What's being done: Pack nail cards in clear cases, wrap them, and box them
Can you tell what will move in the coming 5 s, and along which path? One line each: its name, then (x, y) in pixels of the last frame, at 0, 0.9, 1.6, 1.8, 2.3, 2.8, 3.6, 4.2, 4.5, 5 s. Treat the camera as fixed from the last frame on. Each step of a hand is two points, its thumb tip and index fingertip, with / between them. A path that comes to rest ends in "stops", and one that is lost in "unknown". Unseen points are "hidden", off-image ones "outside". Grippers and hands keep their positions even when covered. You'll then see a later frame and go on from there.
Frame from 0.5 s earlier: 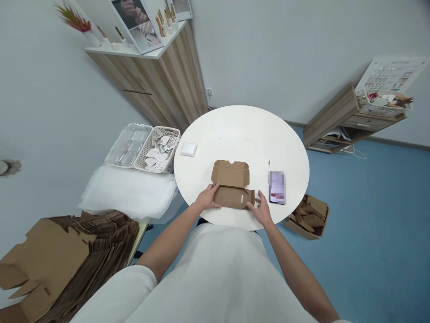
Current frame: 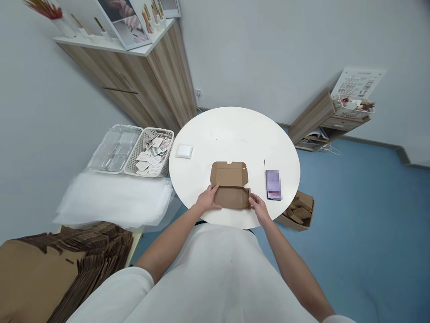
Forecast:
brown cardboard mailer box: (230, 187) (231, 189) (228, 187) (228, 186) (234, 176) (236, 174) stops
white foam-wrapped case: (184, 151) (184, 151) (184, 151) (184, 151) (184, 151) (184, 151) (184, 151) (184, 150) (185, 154) (211, 165)
left hand: (221, 209)/(219, 184) (219, 213)/(218, 186) (215, 209)/(212, 191) (212, 202)/(209, 193) (219, 190)/(220, 187) (220, 191)/(217, 186) (185, 176)/(183, 171) (182, 157)/(180, 153) (181, 159)/(183, 157) (207, 175)/(206, 169)
right hand: (250, 198)/(250, 193) (241, 204)/(243, 203) (238, 202)/(242, 199) (239, 205)/(243, 201) (246, 198)/(246, 193) (247, 198)/(248, 191) (215, 184)/(220, 179) (187, 152)/(190, 151) (186, 159)/(189, 157) (212, 176)/(214, 169)

